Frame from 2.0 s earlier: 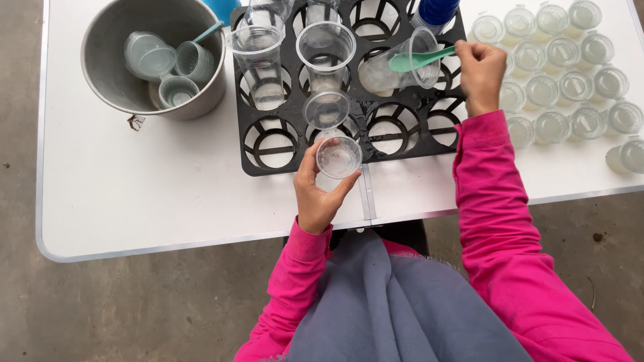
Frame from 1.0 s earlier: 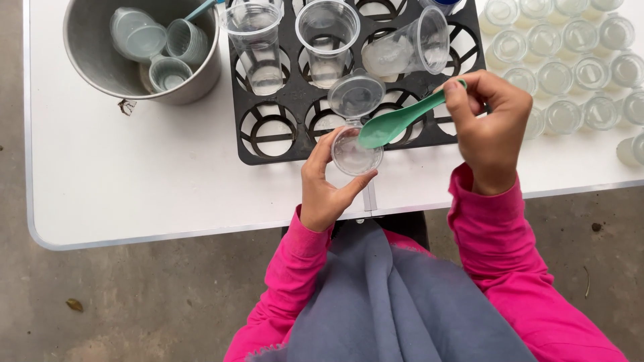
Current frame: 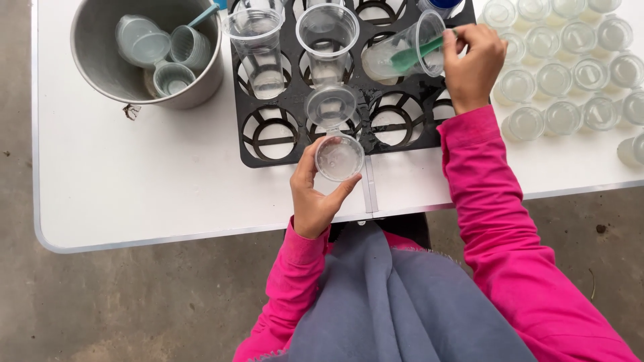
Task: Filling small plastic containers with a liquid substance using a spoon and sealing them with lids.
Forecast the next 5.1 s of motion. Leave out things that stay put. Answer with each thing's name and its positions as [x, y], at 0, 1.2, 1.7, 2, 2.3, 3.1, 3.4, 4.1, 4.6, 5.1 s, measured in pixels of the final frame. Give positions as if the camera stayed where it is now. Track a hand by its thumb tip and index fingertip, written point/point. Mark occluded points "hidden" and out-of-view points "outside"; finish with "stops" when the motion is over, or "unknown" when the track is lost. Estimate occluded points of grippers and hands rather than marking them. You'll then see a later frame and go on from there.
green plastic spoon: [423, 50] [464, 85] [417, 136] [496, 92] [465, 34] [427, 48] [466, 44] [418, 120] [503, 64] [411, 56]
small clear plastic container with hinged lid: [338, 158] [366, 146] [369, 150] [364, 151] [354, 154] [353, 155] [355, 153] [368, 146] [361, 147] [345, 151]
left hand: [359, 173]/[333, 139] [384, 164]/[364, 127] [388, 168]/[366, 130] [383, 169]/[358, 130] [374, 171]/[349, 134] [373, 172]/[349, 135] [374, 169]/[351, 133] [387, 164]/[364, 127] [379, 166]/[356, 128] [364, 166]/[339, 131]
right hand: [449, 29]/[452, 45] [517, 54]/[511, 67] [458, 131]/[456, 126] [587, 90]/[572, 90] [519, 16]/[510, 29] [465, 30]/[461, 44] [510, 23]/[507, 32] [464, 91]/[461, 103] [580, 49]/[560, 62] [430, 36]/[436, 44]

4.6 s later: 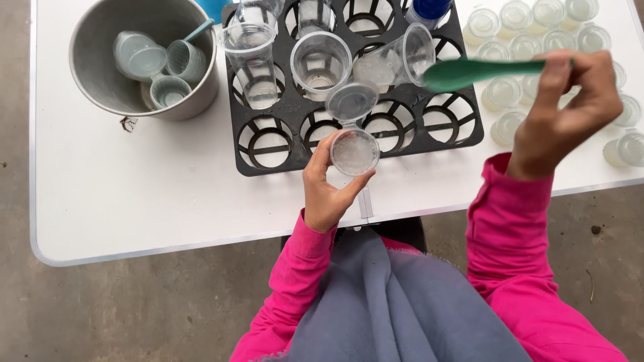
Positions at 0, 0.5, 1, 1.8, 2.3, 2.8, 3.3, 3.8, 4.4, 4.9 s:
green plastic spoon: [487, 69] [401, 64] [397, 66] [464, 53] [436, 98] [402, 123] [415, 126] [465, 45] [394, 73] [423, 59]
small clear plastic container with hinged lid: [354, 152] [338, 156] [341, 156] [347, 151] [355, 147] [355, 152] [353, 151] [337, 156] stops
left hand: [372, 169]/[349, 133] [358, 170]/[332, 137] [363, 171]/[334, 135] [365, 167]/[342, 133] [374, 164]/[351, 129] [373, 168]/[349, 131] [373, 169]/[348, 131] [358, 171]/[332, 139] stops
right hand: [558, 54]/[540, 66] [418, 45]/[425, 52] [428, 54]/[427, 59] [512, 35]/[503, 48] [489, 62]/[479, 81] [447, 92]/[447, 111] [461, 123]/[457, 111] [513, 33]/[508, 51] [419, 54]/[419, 66] [461, 45]/[456, 62]

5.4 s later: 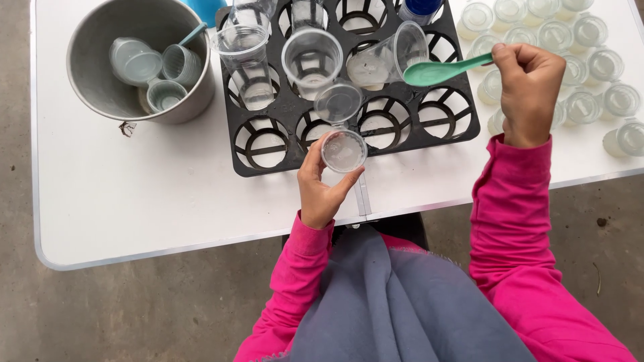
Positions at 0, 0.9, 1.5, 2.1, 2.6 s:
green plastic spoon: [450, 68] [390, 128] [432, 95] [365, 103] [369, 97]
small clear plastic container with hinged lid: [343, 151] [344, 150] [336, 153] [319, 161] [328, 159]
left hand: [362, 166]/[338, 134] [364, 167]/[339, 131] [357, 169]/[328, 133] [343, 175]/[309, 142] [353, 175]/[318, 139]
right hand: [495, 43]/[489, 59] [431, 124]/[427, 113] [483, 77]/[471, 89] [396, 92]/[393, 93] [420, 93]/[418, 96]

